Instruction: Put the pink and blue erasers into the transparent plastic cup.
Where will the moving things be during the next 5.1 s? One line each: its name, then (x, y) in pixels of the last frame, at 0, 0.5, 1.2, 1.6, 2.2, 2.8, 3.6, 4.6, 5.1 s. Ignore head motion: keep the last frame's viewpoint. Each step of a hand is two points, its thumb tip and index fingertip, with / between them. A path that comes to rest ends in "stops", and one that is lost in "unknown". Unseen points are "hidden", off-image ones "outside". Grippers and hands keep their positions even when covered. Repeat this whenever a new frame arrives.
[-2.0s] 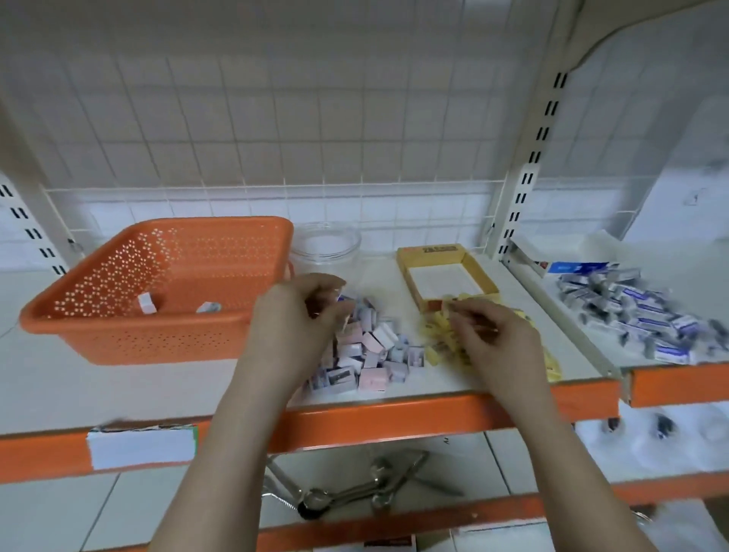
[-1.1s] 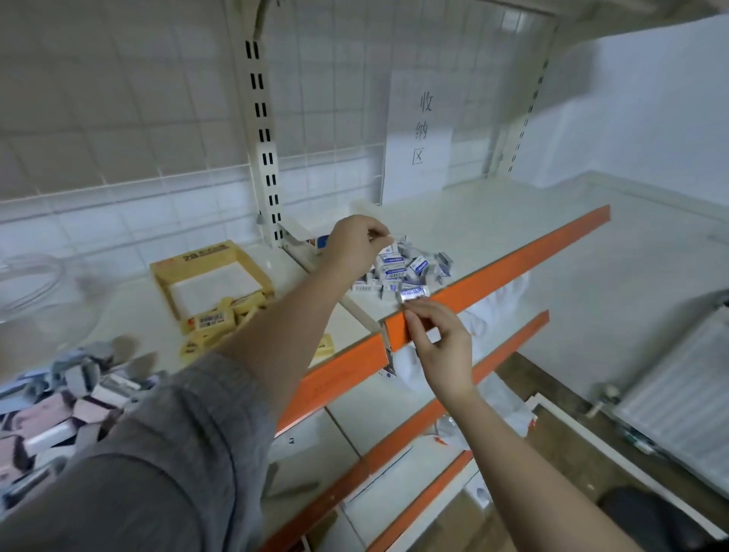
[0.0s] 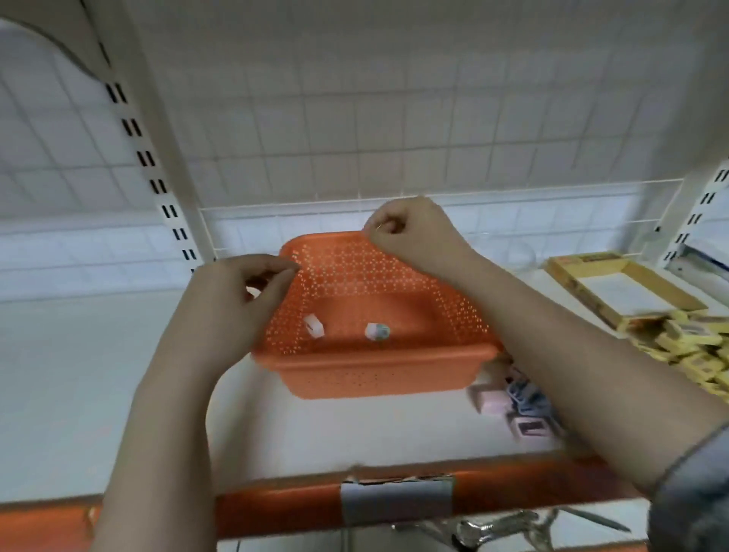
orange plastic basket: (376, 316) (376, 316) (376, 316) (378, 312) (280, 324) (312, 327) stops
white pencil sharpener: (313, 327) (323, 309) (697, 281) (697, 310) (563, 283) (610, 265) hidden (531, 288) (531, 288)
pale pencil sharpener: hidden hidden hidden hidden hidden (518, 357) (447, 287) (483, 296) (483, 296)
grey pencil sharpener: hidden hidden hidden hidden hidden hidden (542, 323) (543, 323) (563, 295)
left hand: (290, 269)/(306, 270) (251, 289)/(271, 287) (581, 322)/(588, 309) (536, 341)/(471, 320) (384, 349)/(357, 353) (565, 361)/(532, 354) (453, 276)/(451, 282) (506, 235)/(499, 241) (492, 328)/(468, 313)
right hand: (368, 230)/(363, 235) (319, 323)/(320, 309) (681, 294)/(684, 266) (686, 322)/(681, 292) (552, 293)/(552, 265) (597, 272)/(596, 249) (488, 263)/(476, 263) (562, 317)/(561, 306) (598, 297)/(591, 279)

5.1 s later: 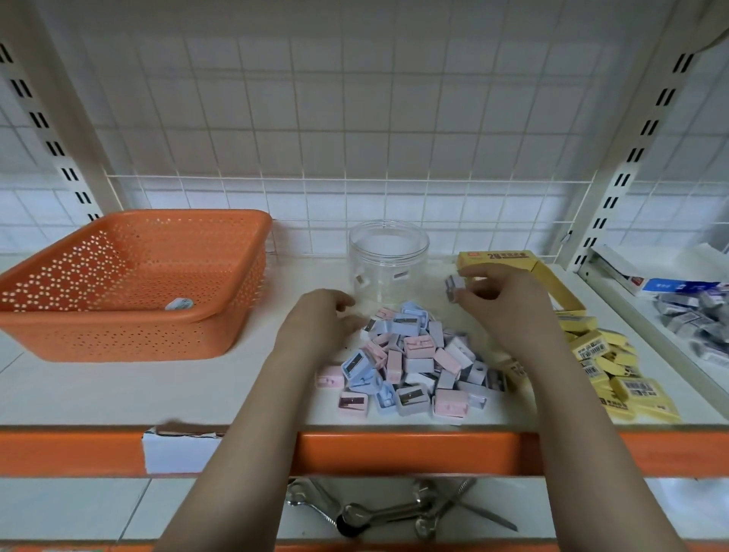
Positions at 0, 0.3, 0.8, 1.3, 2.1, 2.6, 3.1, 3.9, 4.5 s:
grey pencil sharpener: (454, 287) (410, 215) hidden hidden hidden hidden hidden hidden hidden
pink pencil sharpener: (346, 322) (343, 321) (322, 270) hidden hidden (373, 290) stops
blue pencil sharpener: (404, 326) (404, 326) (404, 326) (404, 326) (406, 323) (356, 318) (352, 319) (331, 297) hidden
left hand: (363, 310)/(351, 296) (343, 314)/(340, 312) (325, 266)/(311, 281) (400, 247)/(395, 241) (415, 334)/(417, 313) (371, 329)/(365, 301) (365, 330)/(358, 299) (339, 304)/(336, 291) (385, 233)/(380, 221)
right hand: (454, 285)/(454, 268) (415, 212)/(409, 200) (394, 239)/(397, 248) (453, 320)/(448, 309) (445, 357)/(448, 336) (448, 336)/(446, 334) (451, 369)/(439, 344) (381, 245)/(390, 240) (423, 307)/(423, 293)

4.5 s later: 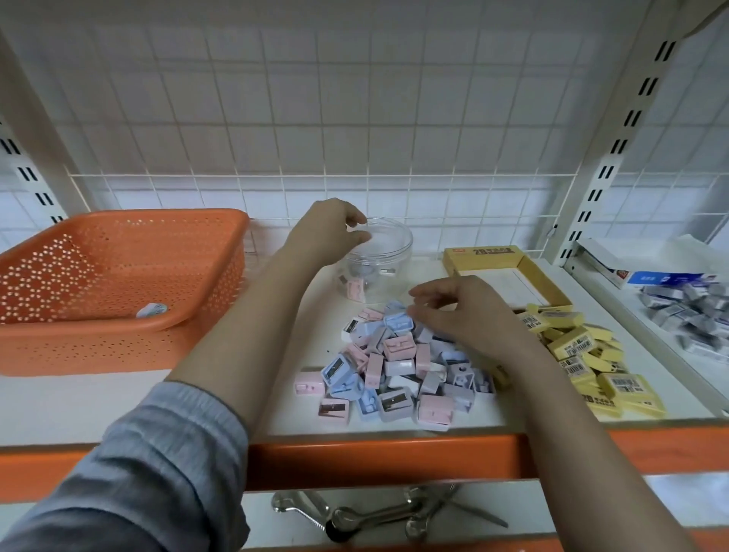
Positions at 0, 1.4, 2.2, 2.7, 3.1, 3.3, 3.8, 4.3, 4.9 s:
blue pencil sharpener: (336, 370) (331, 250) hidden hidden hidden hidden hidden hidden hidden
grey-blue pencil sharpener: hidden hidden (417, 308) (380, 248) hidden hidden hidden hidden hidden
pink pencil sharpener: (309, 384) (309, 384) (309, 384) (309, 383) (333, 273) (356, 226) hidden hidden hidden
pink pencil sharpener: (399, 346) (399, 346) (399, 346) (399, 346) (399, 346) (399, 346) (397, 348) (401, 225) hidden
pink pencil sharpener: hidden (352, 358) (352, 358) (352, 358) (352, 358) (352, 358) (352, 358) (352, 358) (347, 323)
left hand: (367, 231)/(362, 218) (342, 251)/(346, 242) (350, 283)/(358, 279) (312, 398)/(323, 367) (332, 282)/(334, 259) (355, 232)/(350, 234) (363, 236)/(360, 221) (361, 329)/(364, 316) (352, 334)/(360, 310)
right hand: (406, 307)/(406, 292) (409, 231)/(408, 230) (412, 307)/(418, 295) (380, 241)/(383, 240) (398, 263)/(397, 260) (399, 333)/(400, 316) (393, 358)/(389, 330) (391, 223)/(400, 220) (407, 230)/(406, 232)

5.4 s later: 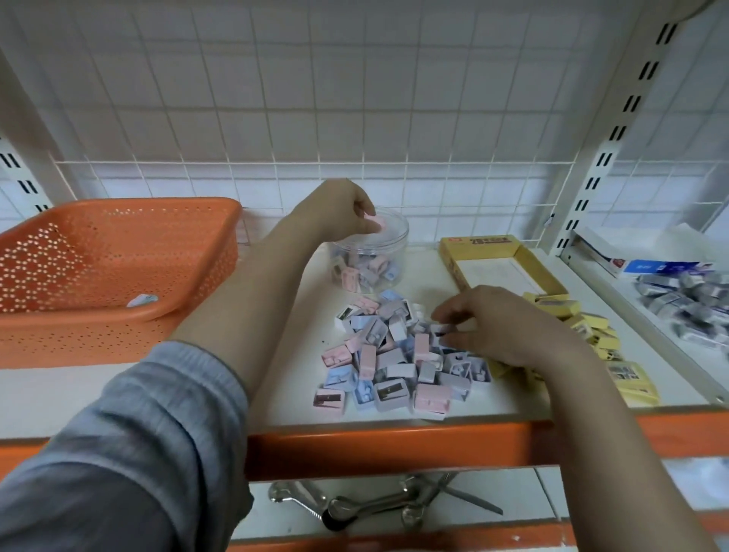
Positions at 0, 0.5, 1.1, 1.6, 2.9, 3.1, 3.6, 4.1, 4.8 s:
pale pencil sharpener: (442, 329) (410, 213) hidden hidden hidden hidden hidden hidden hidden
pale pink pencil sharpener: hidden hidden (361, 340) (369, 211) hidden hidden hidden hidden hidden
pink pencil sharpener: (337, 355) (337, 355) (337, 355) (337, 355) (338, 330) (339, 326) hidden hidden hidden
pink pencil sharpener: hidden hidden hidden hidden (423, 348) (423, 348) (413, 344) (381, 218) hidden
pink pencil sharpener: hidden hidden hidden (357, 343) (357, 343) (357, 343) (357, 343) (357, 343) (348, 288)
left hand: (381, 226)/(373, 214) (376, 271)/(373, 280) (365, 343)/(368, 321) (365, 214)/(371, 199) (353, 364)/(352, 335) (341, 334)/(341, 321) (370, 221)/(368, 216) (362, 312)/(357, 305) (357, 286)/(349, 281)
right hand: (442, 336)/(428, 313) (398, 217)/(400, 213) (380, 214)/(380, 216) (389, 325)/(390, 296) (401, 257)/(392, 256) (411, 337)/(405, 315) (400, 353)/(407, 344) (380, 209)/(384, 208) (413, 267)/(412, 268)

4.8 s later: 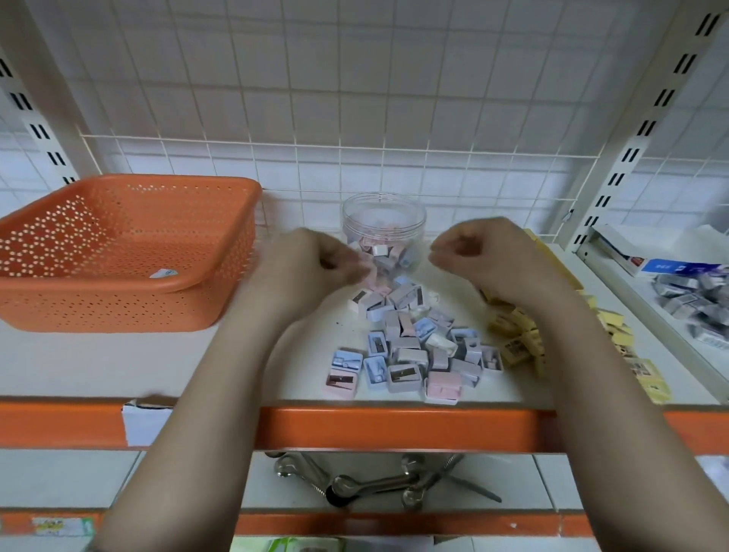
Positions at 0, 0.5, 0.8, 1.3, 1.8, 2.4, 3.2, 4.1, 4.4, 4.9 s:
grey pencil sharpener: hidden hidden hidden hidden (431, 340) (409, 268) hidden hidden hidden hidden
pink pencil sharpener: (341, 381) (341, 381) (341, 381) (340, 378) (339, 375) (329, 325) (363, 198) hidden hidden hidden
blue pencil sharpener: (346, 361) (346, 361) (346, 361) (346, 361) (346, 361) (346, 361) (346, 361) (348, 341) (345, 333) (386, 212)
left hand: (375, 270)/(366, 265) (389, 205)/(383, 199) (370, 222)/(381, 221) (362, 394)/(364, 362) (358, 355)/(368, 346) (347, 337)/(342, 314) (378, 201)/(370, 198) (355, 362)/(367, 333) (339, 344)/(356, 322) (384, 212)/(382, 195)
right hand: (430, 253)/(430, 255) (417, 359)/(423, 341) (413, 358)/(413, 346) (415, 345)/(407, 346) (434, 346)/(421, 342) (410, 269)/(405, 263) (413, 262)/(408, 261) (396, 210)/(399, 206) (389, 214)/(392, 216) (442, 346)/(450, 319)

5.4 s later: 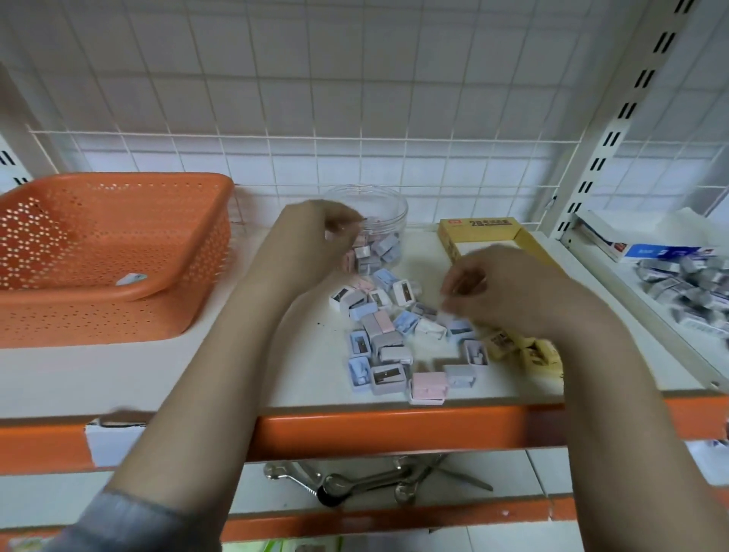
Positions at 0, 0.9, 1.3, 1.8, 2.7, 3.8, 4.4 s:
blue pencil sharpener: (360, 372) (342, 318) (362, 209) hidden hidden hidden hidden
white pencil sharpener: (403, 293) (403, 293) (401, 290) (404, 275) hidden hidden hidden
white pencil sharpener: (341, 297) (341, 297) (341, 297) (341, 297) (341, 297) (341, 297) (329, 284)
white pencil sharpener: (431, 330) (431, 330) (431, 330) (431, 330) (431, 330) hidden (385, 194)
left hand: (356, 223)/(364, 216) (357, 332)/(362, 305) (374, 214)/(372, 196) (344, 239)/(349, 233) (362, 314)/(360, 286) (333, 245)/(340, 245) (325, 294)/(325, 302)
right hand: (437, 306)/(441, 303) (387, 212)/(393, 220) (399, 293)/(407, 284) (394, 270)/(408, 266) (397, 205)/(405, 212) (400, 208)/(415, 197) (376, 190)/(381, 192)

